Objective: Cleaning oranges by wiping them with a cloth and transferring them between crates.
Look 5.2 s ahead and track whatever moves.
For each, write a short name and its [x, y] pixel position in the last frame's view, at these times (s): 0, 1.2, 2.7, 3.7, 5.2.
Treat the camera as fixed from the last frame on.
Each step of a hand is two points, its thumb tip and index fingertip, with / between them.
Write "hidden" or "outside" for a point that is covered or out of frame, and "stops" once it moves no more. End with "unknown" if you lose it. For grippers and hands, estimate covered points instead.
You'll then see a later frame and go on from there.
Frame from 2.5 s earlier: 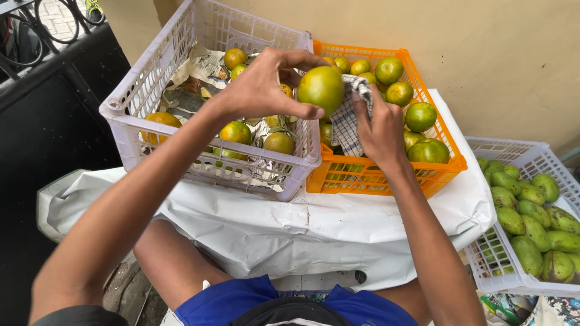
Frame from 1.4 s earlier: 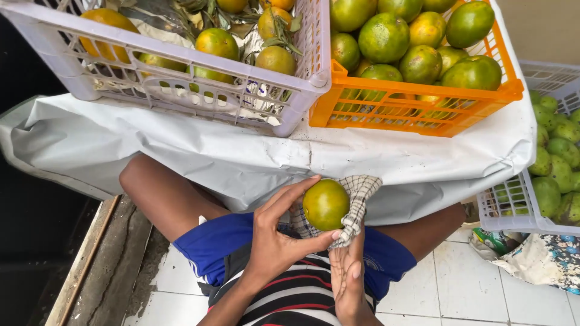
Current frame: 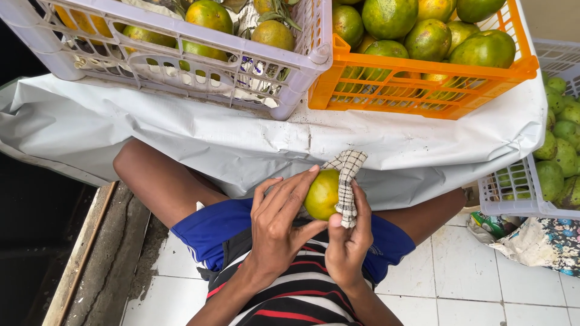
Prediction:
green-yellow orange: [325, 195] [326, 201] [337, 234] [330, 210] [322, 218]
checkered cloth: [346, 184] [347, 196] [321, 191] [336, 175] [324, 181]
left hand: [335, 221]/[314, 169] [324, 227]/[319, 182] [334, 248]/[343, 217] [334, 242]/[329, 191] [338, 237]/[329, 190]
right hand: [338, 217]/[354, 186] [316, 231]/[349, 199] [341, 226]/[329, 186] [329, 246]/[344, 184] [339, 236]/[322, 190]

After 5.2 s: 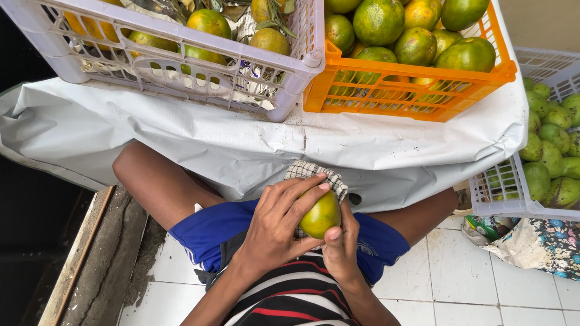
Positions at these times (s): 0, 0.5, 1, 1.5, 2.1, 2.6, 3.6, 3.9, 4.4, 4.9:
green-yellow orange: [319, 214] [310, 210] [293, 218] [288, 205] [297, 220] [294, 192] [322, 233] [312, 192] [325, 202] [305, 194]
checkered cloth: [321, 178] [325, 191] [305, 229] [302, 221] [294, 252] [305, 208] [323, 201] [337, 192] [340, 187] [316, 185]
left hand: [335, 231]/[325, 186] [331, 240]/[304, 187] [286, 234]/[303, 200] [267, 208]/[291, 182] [319, 226]/[306, 203] [285, 202]/[309, 186] [308, 221]/[322, 214] [292, 194]/[307, 157] [321, 203]/[320, 180] [302, 191]/[300, 192]
right hand: [335, 230]/[319, 188] [340, 231]/[326, 201] [319, 260]/[312, 224] [309, 260]/[318, 202] [322, 247]/[322, 240] [315, 263]/[321, 212] [349, 234]/[321, 197] [312, 231]/[341, 190] [336, 227]/[347, 183] [293, 209]/[332, 176]

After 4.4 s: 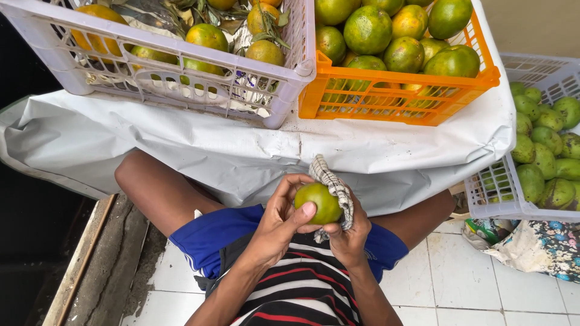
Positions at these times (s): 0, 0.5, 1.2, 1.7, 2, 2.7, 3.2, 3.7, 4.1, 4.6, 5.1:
green-yellow orange: [318, 204] [299, 197] [306, 187] [300, 189] [312, 207] [314, 205] [303, 205] [307, 222] [301, 223] [298, 228] [300, 197]
checkered cloth: [333, 190] [309, 188] [308, 208] [308, 203] [333, 194] [334, 191] [334, 207] [333, 213] [332, 218] [343, 233] [329, 227]
left hand: [313, 205]/[313, 183] [296, 194]/[295, 195] [316, 231]/[301, 172] [307, 231]/[298, 174] [318, 238]/[302, 181] [323, 233]/[304, 179] [309, 237]/[296, 177] [308, 254]/[309, 191] [297, 254]/[301, 189] [288, 261]/[301, 192] [302, 225]/[292, 170]
right hand: [330, 229]/[340, 186] [288, 211]/[324, 178] [311, 260]/[308, 209] [301, 260]/[308, 205] [353, 235]/[333, 190] [348, 233]/[340, 187] [348, 264]/[341, 212] [345, 278]/[335, 219] [319, 255]/[336, 225] [377, 223]/[363, 213] [367, 187]/[338, 178]

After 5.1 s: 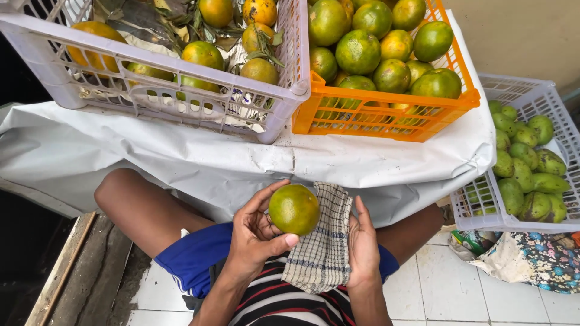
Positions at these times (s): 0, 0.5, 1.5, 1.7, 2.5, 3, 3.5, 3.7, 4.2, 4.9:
green-yellow orange: [294, 210] [308, 214] [292, 198] [296, 203] [309, 222] [317, 230] [310, 222] [308, 218] [301, 224] [298, 218]
checkered cloth: [322, 240] [343, 222] [300, 216] [302, 212] [317, 202] [328, 209] [308, 214] [323, 200] [315, 214] [320, 219]
left hand: [296, 238]/[285, 183] [315, 242]/[296, 189] [305, 232]/[284, 181] [315, 247]/[306, 218] [313, 251]/[301, 195] [321, 259]/[314, 204] [312, 249]/[306, 200] [314, 253]/[296, 196] [312, 254]/[301, 200] [307, 252]/[292, 191]
right hand: [359, 200]/[330, 190] [368, 206]/[340, 193] [293, 285]/[303, 223] [300, 273]/[294, 211] [346, 233]/[319, 193] [348, 248]/[348, 199] [312, 267]/[300, 215] [341, 239]/[326, 199] [322, 265]/[322, 208] [319, 283]/[337, 219]

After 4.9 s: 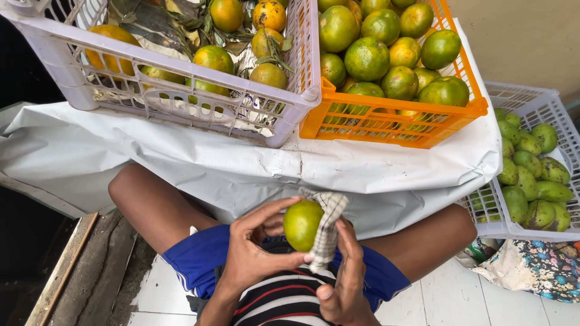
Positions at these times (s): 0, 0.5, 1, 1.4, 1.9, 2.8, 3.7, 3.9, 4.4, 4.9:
green-yellow orange: [304, 225] [315, 243] [323, 255] [314, 236] [303, 213] [308, 233] [312, 233] [306, 209] [304, 209] [300, 210]
checkered cloth: [326, 226] [323, 217] [317, 224] [310, 224] [313, 232] [320, 227] [333, 228] [313, 233] [318, 222] [314, 220]
left hand: [313, 260]/[299, 198] [315, 274]/[311, 214] [320, 259]/[316, 235] [314, 236]/[306, 198] [311, 239]/[293, 191] [319, 255]/[312, 208] [321, 268]/[312, 202] [316, 233]/[306, 188] [316, 232]/[297, 187] [315, 241]/[296, 200]
right hand: [326, 291]/[343, 227] [340, 261]/[328, 210] [338, 269]/[315, 216] [312, 305]/[300, 237] [315, 300]/[320, 235] [341, 275]/[323, 216] [356, 267]/[352, 205] [328, 297]/[327, 231] [313, 272]/[331, 212] [317, 275]/[321, 213]

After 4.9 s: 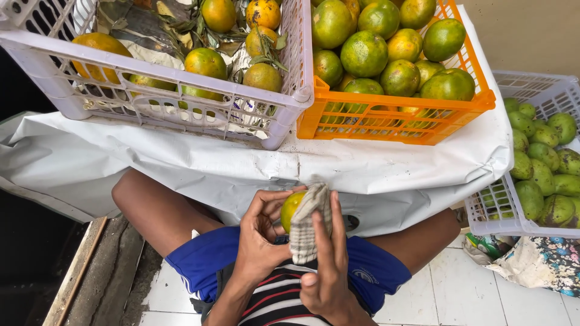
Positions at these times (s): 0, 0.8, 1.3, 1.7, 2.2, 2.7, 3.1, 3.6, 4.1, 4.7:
green-yellow orange: [295, 212] [322, 234] [309, 236] [307, 237] [309, 228] [315, 224] [309, 217] [301, 209] [310, 213] [323, 244]
checkered cloth: [308, 223] [321, 209] [312, 218] [312, 218] [326, 215] [326, 204] [309, 218] [311, 225] [328, 220] [295, 226]
left hand: [311, 243]/[291, 201] [329, 262]/[309, 202] [320, 257]/[306, 207] [315, 263]/[306, 207] [320, 261]/[312, 202] [326, 253]/[313, 196] [319, 253]/[306, 208] [310, 234]/[296, 192] [324, 238]/[294, 200] [314, 271]/[316, 223]
right hand: [311, 280]/[316, 215] [358, 241]/[323, 205] [341, 248]/[314, 210] [329, 253]/[321, 208] [338, 264]/[332, 211] [350, 245]/[333, 198] [307, 269]/[295, 220] [308, 281]/[310, 225] [341, 254]/[341, 205] [340, 203]/[318, 212]

